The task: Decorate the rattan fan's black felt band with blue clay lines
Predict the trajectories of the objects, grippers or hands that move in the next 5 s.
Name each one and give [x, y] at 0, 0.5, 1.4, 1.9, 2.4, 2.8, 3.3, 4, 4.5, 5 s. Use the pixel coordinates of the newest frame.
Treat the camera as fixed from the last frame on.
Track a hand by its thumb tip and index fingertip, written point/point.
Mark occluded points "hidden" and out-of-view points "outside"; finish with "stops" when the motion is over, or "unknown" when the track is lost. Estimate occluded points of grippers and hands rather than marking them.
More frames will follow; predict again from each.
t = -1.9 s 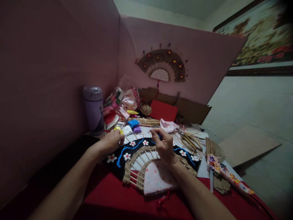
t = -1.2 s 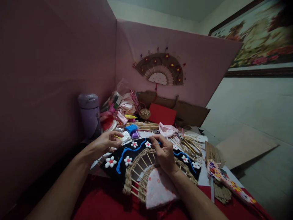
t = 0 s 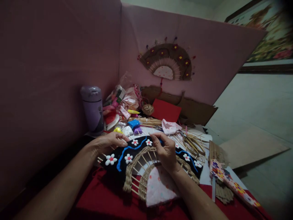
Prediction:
right hand: [153, 137]/[150, 139] [152, 137]/[150, 140] [132, 147]/[129, 147] [130, 147]/[127, 147] [129, 147]/[128, 149] [131, 147]/[130, 147] [129, 148]/[127, 149] [130, 150]/[128, 149] [137, 147]/[131, 146] [139, 152]/[126, 150]

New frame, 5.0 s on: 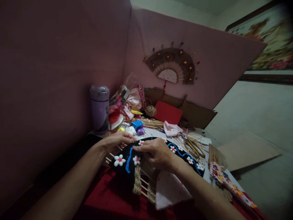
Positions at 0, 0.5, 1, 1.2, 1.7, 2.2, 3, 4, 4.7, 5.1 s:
left hand: [136, 142]/[137, 142] [136, 143]/[137, 141] [137, 143]/[137, 142] [136, 143]/[137, 142] [136, 143]/[137, 143] [137, 146]/[137, 143] [136, 144]/[135, 143] [130, 135]/[133, 131] [139, 122]/[139, 121] [156, 128]/[154, 128]
right hand: [145, 152]/[133, 150] [146, 153]/[134, 151] [141, 159]/[133, 157] [142, 157]/[134, 157] [141, 162]/[130, 160] [150, 137]/[142, 129] [205, 130]/[202, 123] [211, 147]/[197, 145] [197, 140]/[185, 146] [200, 138]/[184, 143]

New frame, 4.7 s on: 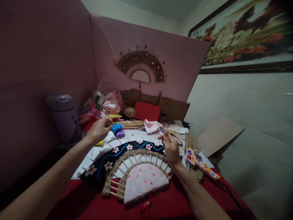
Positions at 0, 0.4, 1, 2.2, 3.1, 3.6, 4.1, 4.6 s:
floral-patterned hot glue gun: [198, 162] [198, 162] [198, 162] [198, 162] [198, 156] [215, 140] [162, 127] [144, 137]
small lump of blue clay: hidden [163, 140] [160, 139] hidden [127, 133] stops
left hand: [113, 126]/[113, 125] [128, 129]/[127, 129] [157, 139]/[157, 140] [134, 130]/[134, 129] [146, 150]/[146, 155] [129, 139]/[129, 141] [122, 132]/[120, 136] [123, 140]/[127, 141]

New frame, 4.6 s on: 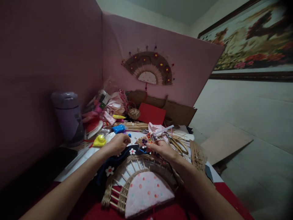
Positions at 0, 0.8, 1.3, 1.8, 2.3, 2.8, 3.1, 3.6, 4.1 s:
floral-patterned hot glue gun: [149, 142] [147, 142] [145, 143] [144, 142] stops
right hand: [145, 142]/[147, 148] [141, 140]/[145, 151] [140, 141]/[143, 150] [139, 143]/[144, 152] stops

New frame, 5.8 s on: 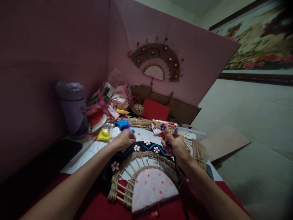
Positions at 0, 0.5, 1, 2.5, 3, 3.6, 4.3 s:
floral-patterned hot glue gun: [167, 128] [247, 144] hidden [209, 168] stops
left hand: [133, 141]/[135, 142] [134, 141]/[135, 142] [135, 140]/[135, 142] [133, 136]/[134, 137] [130, 133]/[129, 135] [135, 136]/[136, 134] [137, 135]/[138, 133]
right hand: [165, 128]/[161, 137] [239, 142]/[234, 149] unknown

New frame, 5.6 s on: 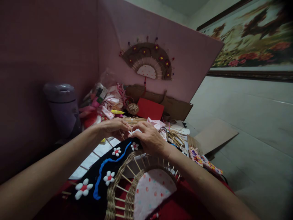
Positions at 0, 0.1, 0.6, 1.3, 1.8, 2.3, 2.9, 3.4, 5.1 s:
right hand: [133, 142]/[130, 137] [134, 142]/[131, 137] [137, 142]/[133, 138] [142, 145]/[133, 136] [145, 141]/[135, 131] [146, 141]/[136, 131] [189, 120]/[196, 116] [170, 134]/[171, 133] [211, 133]/[205, 136]

